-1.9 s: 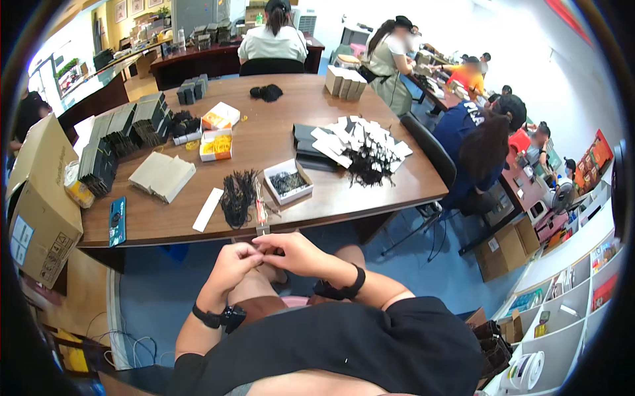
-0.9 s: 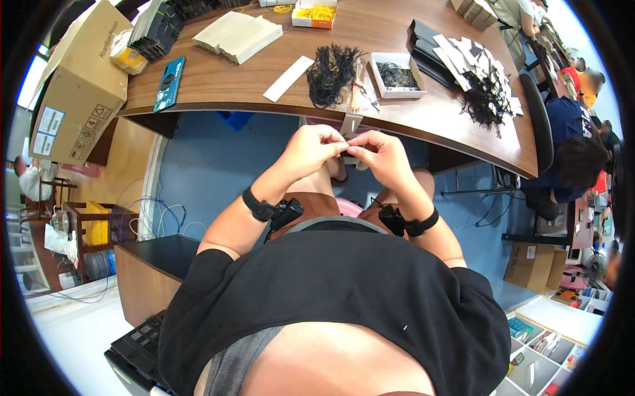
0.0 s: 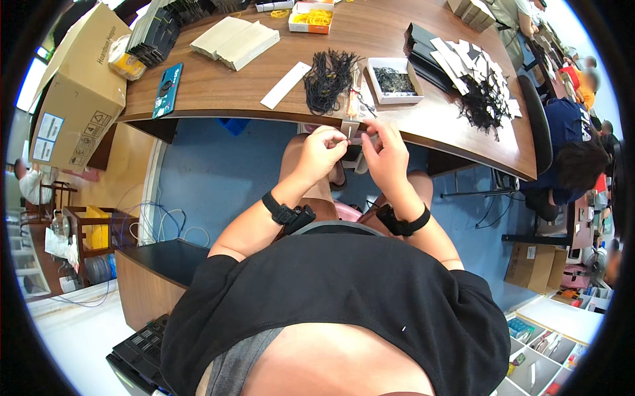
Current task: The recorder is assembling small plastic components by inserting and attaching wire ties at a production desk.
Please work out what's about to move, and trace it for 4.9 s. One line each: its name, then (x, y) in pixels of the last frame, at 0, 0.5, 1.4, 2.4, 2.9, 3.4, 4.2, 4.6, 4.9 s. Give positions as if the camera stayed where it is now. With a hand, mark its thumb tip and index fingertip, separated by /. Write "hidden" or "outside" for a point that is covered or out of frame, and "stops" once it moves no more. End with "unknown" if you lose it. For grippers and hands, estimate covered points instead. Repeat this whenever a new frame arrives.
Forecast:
white paper hang tag: (349, 130) (346, 132) (345, 136) (344, 154) (347, 157) (347, 159) (348, 162) (351, 176) (433, 64)
black tag string: (343, 141) (349, 142) (349, 143) (347, 147) (354, 131) (335, 155) (383, 139) (355, 159) (458, 109)
left hand: (346, 143)/(347, 140) (346, 145)/(347, 142) (346, 146)/(348, 146) (342, 157)/(345, 158) (328, 161)/(328, 162) (332, 147)/(336, 151) (348, 165)/(352, 167) (346, 165)/(359, 148) (297, 107)/(296, 95)
right hand: (364, 136)/(364, 129) (355, 140)/(355, 126) (355, 140)/(357, 130) (350, 147)/(352, 144) (374, 132)/(369, 136) (345, 160)/(335, 142) (412, 115)/(404, 115) (355, 178)/(358, 172) (457, 94)/(455, 95)

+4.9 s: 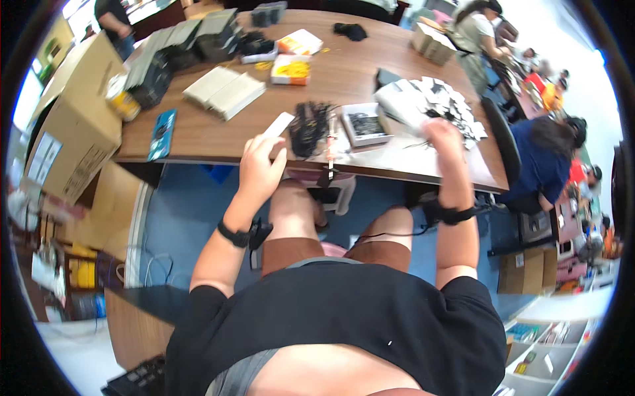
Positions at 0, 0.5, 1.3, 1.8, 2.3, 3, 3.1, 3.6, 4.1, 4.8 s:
white paper hang tag: (275, 130) (264, 131) (326, 190) (327, 171) stops
black tag string: hidden hidden hidden (316, 173) (308, 189) (336, 170) (337, 172) (327, 195) (332, 187) (332, 187)
left hand: (284, 154)/(282, 143) (262, 145)/(251, 139) (321, 185)/(320, 181) (316, 178)/(313, 176) (308, 169)/(322, 173) (311, 166)/(321, 168) (317, 171)/(327, 171) (325, 180)/(331, 182) (331, 188)/(332, 186) (332, 196)/(335, 195)
right hand: (423, 128)/(421, 129) (374, 149)/(371, 139) (326, 187)/(328, 188) (322, 171)/(329, 167) (310, 207)/(313, 203) (369, 173)/(358, 179) (356, 170)/(347, 173) (333, 190)/(329, 197) (331, 193)/(333, 191) (332, 182)/(324, 181)

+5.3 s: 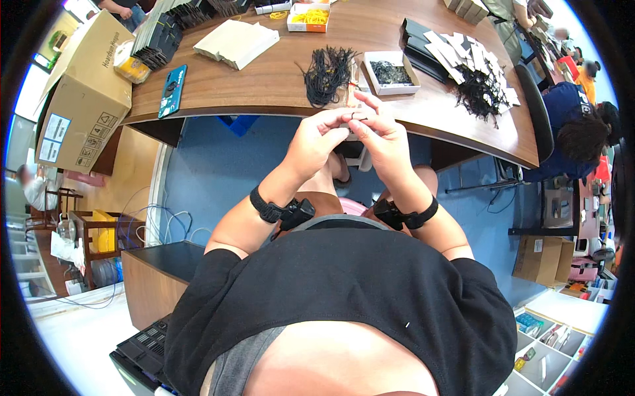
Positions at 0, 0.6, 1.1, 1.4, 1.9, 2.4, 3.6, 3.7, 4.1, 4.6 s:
black tag string: (354, 116) (363, 110) (356, 105) (357, 106) (350, 103) (355, 104) (345, 104) (343, 105) (342, 116) (341, 124)
small black safety pin: hidden hidden hidden hidden (385, 72) (365, 99) (346, 113) (345, 115) (340, 121) hidden
left hand: (344, 131)/(355, 112) (352, 122)/(357, 119) (345, 112)/(346, 114) (345, 113)/(347, 114) (343, 110)/(344, 107) (344, 113)/(346, 109) (342, 117)/(345, 114) (342, 116)/(345, 114) (342, 131)/(341, 129) (338, 130)/(340, 132)
right hand: (352, 126)/(346, 117) (359, 120)/(352, 117) (393, 69)/(397, 70) (393, 80)/(395, 80) (388, 78)/(384, 72) (371, 104)/(362, 90) (350, 118)/(345, 112) (349, 116)/(345, 113) (344, 117)/(341, 121) (357, 127)/(350, 104)

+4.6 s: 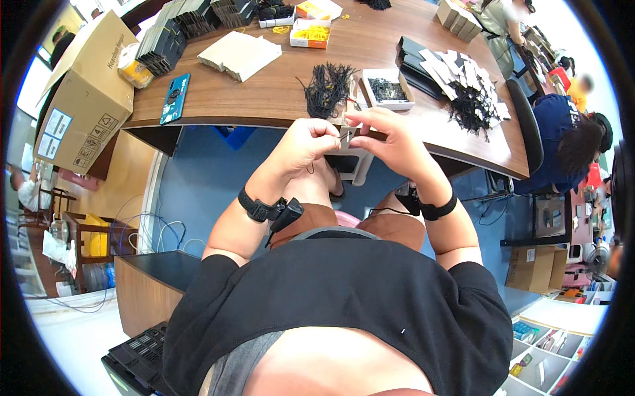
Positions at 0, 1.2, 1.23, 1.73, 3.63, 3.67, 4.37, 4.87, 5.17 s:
black tag string: (340, 138) (337, 145) (336, 146) (337, 149) (353, 140) (354, 140) (357, 136) (348, 151) (336, 164)
left hand: (337, 143)/(339, 145) (343, 150)/(345, 145) (343, 151)/(344, 146) (339, 153)/(340, 147) (346, 144)/(349, 138) (347, 144)/(351, 138) (350, 143)/(351, 140) (329, 152)/(329, 153) (337, 159)/(337, 166)
right hand: (356, 141)/(349, 118) (355, 146)/(357, 140) (354, 145)/(357, 139) (348, 148)/(350, 152) (363, 145)/(367, 143) (364, 145)/(368, 143) (369, 139)/(367, 132) (370, 159)/(371, 155) (344, 166)/(344, 156)

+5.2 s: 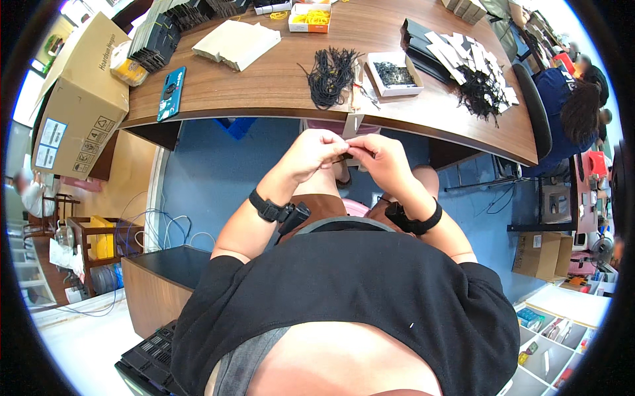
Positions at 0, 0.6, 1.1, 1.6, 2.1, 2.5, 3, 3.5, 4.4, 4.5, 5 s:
white paper hang tag: (352, 125) (352, 125) (352, 125) (352, 125) (352, 125) (352, 125) (352, 125) (350, 126) (355, 127) (355, 127) (351, 148)
black tag string: (343, 152) (350, 150) (350, 145) (344, 130) (338, 117) (339, 116) (335, 125) (325, 124) (352, 146) stops
black paper hang tag: hidden hidden hidden hidden hidden (430, 74) (389, 126) (449, 84) (444, 97) stops
left hand: (344, 148)/(345, 154) (346, 146)/(347, 145) (347, 139)/(344, 150) (316, 112)/(321, 110) (344, 121)/(341, 112) (347, 118)/(345, 112) (346, 126)/(347, 120) (339, 123)/(341, 117) (354, 146)/(357, 147) stops
right hand: (352, 155)/(351, 145) (352, 150)/(353, 147) (352, 145)/(352, 147) (428, 78)/(432, 77) (435, 83)/(435, 84) (444, 77)/(443, 78) (395, 132)/(393, 130) (439, 80)/(452, 64) (360, 133)/(363, 130) (364, 130)/(366, 123) (357, 147)/(359, 142)

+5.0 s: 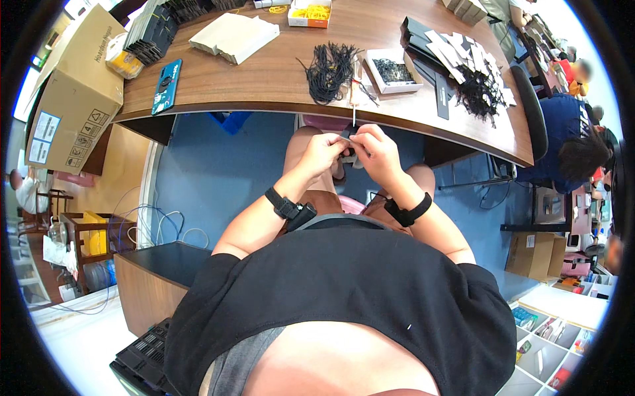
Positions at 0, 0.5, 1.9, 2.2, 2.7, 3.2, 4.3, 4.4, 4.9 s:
white paper hang tag: (349, 145) (346, 143) (381, 155) (383, 153) (385, 140) (398, 135) (429, 112) (464, 79) hidden
black tag string: (348, 140) (342, 144) (373, 115) (399, 113) (428, 121) (427, 127) (484, 107) (487, 106) hidden
black paper hang tag: (350, 131) (357, 138) (376, 153) (381, 151) (390, 149) (398, 147) (427, 125) (454, 83) hidden
left hand: (347, 143)/(351, 148) (340, 148)/(344, 153) (354, 133)/(357, 111) (386, 142)/(395, 129) (387, 139)/(392, 137) (401, 130)/(399, 133) (408, 124)/(426, 95) (404, 104)/(417, 65) (331, 123)/outside
right hand: (354, 144)/(357, 139) (360, 130)/(358, 132) (382, 110)/(374, 120) (402, 94)/(392, 108) (466, 88)/(459, 92) (428, 121)/(428, 123) (454, 125)/(451, 124) (491, 106)/(487, 105) (468, 65)/(486, 58)

